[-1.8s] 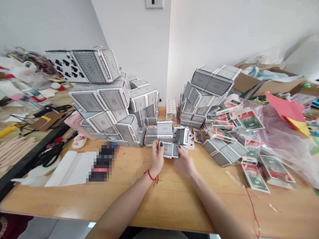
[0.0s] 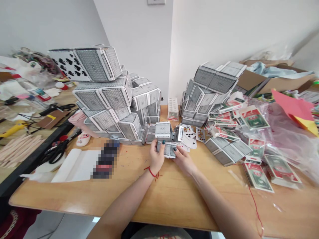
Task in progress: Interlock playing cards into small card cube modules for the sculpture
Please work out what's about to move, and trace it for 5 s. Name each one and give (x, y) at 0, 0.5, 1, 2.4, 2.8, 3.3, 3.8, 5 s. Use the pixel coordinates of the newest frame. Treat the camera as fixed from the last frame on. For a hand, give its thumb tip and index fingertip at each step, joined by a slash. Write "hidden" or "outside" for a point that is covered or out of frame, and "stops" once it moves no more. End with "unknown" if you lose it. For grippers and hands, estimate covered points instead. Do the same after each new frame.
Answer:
grey playing card cube module: (167, 140) (168, 139) (168, 139) (169, 138) (169, 138) (170, 139) (173, 139) (176, 143)
left hand: (163, 143)/(162, 140) (166, 145)/(162, 139) (166, 146)/(161, 140) (168, 145)/(165, 139) (168, 146)/(166, 139) (171, 148)/(168, 139) (174, 153)/(171, 139) (176, 155)/(171, 140)

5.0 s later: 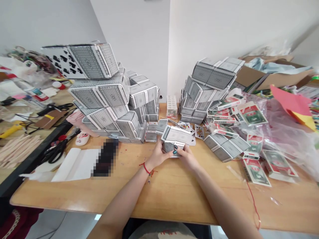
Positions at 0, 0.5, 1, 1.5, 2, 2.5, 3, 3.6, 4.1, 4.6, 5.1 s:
grey playing card cube module: (175, 140) (172, 139) (173, 149) (172, 156) (170, 151) (168, 147) (165, 146) stops
left hand: (175, 152)/(170, 137) (172, 147)/(172, 138) (170, 145)/(167, 138) (173, 149)/(174, 145) (168, 143)/(173, 144) (163, 139)/(164, 139) (160, 140)/(161, 142) (158, 140)/(160, 140) stops
right hand: (176, 147)/(173, 140) (177, 147)/(176, 139) (176, 150)/(185, 131) (179, 152)/(183, 135) (175, 153)/(178, 140) (178, 151)/(179, 145) (180, 151)/(180, 152) stops

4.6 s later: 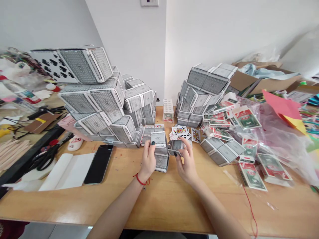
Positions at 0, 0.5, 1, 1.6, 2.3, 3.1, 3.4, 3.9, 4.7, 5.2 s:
grey playing card cube module: (160, 151) (160, 151) (162, 152) (163, 150) (162, 148) (162, 144) (164, 135) (161, 134) (163, 135) (164, 136)
left hand: (154, 145)/(156, 144) (153, 144)/(155, 144) (157, 145)/(159, 147) (158, 145)/(161, 146) (161, 146)/(162, 141) (163, 137)/(164, 133) (168, 124)/(170, 121) (166, 124)/(169, 122) (166, 124)/(167, 126) (169, 128)/(171, 126)
right hand: (178, 155)/(176, 156) (178, 155)/(176, 155) (178, 154)/(174, 154) (177, 151)/(172, 152) (177, 147)/(173, 151) (175, 140)/(173, 142) (183, 129)/(180, 132) (181, 131)/(179, 137) stops

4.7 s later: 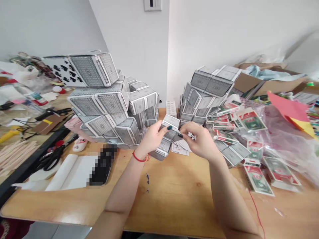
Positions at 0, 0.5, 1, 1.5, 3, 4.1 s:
grey playing card cube module: (166, 137) (167, 138) (165, 142) (165, 146) (167, 131) (163, 127)
left hand: (170, 126)/(171, 128) (173, 130)/(175, 129) (173, 133)/(174, 129) (173, 137)/(176, 132) (169, 124)/(170, 119) (161, 120)/(161, 118)
right hand: (185, 136)/(183, 139) (185, 136)/(182, 139) (184, 139)/(182, 137) (183, 138)/(182, 137) (176, 132)/(180, 113) (173, 128)/(175, 119)

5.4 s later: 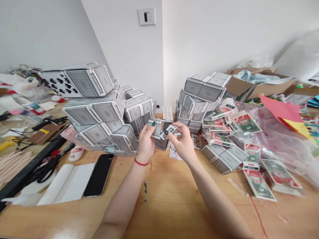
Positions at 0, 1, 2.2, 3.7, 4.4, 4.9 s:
grey playing card cube module: (161, 133) (164, 132) (167, 129) (161, 128) stops
right hand: (168, 134)/(172, 125) (168, 136)/(172, 125) (165, 139)/(174, 126) (169, 134)/(165, 131) stops

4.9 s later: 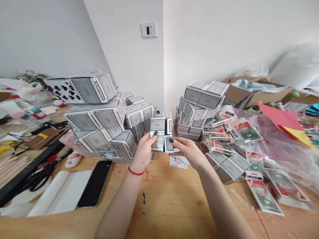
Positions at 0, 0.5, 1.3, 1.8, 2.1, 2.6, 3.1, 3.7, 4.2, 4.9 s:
grey playing card cube module: (161, 135) (161, 135) (163, 134) (161, 135) (162, 135) (162, 144) (163, 146) (164, 148) (166, 146) (172, 133)
left hand: (159, 134)/(161, 130) (159, 134)/(160, 130) (161, 134)/(163, 130) (161, 134)/(162, 131) (161, 134)/(163, 132) (161, 134)/(161, 131) (163, 135)/(160, 130) (156, 132)/(156, 134) (154, 134)/(156, 135) (163, 143)/(163, 129)
right hand: (170, 140)/(166, 138) (171, 140)/(166, 137) (171, 139)/(167, 137) (168, 141)/(166, 138) (167, 142)/(168, 138) (169, 144)/(179, 126) (169, 141)/(169, 128) (169, 144)/(169, 130) stops

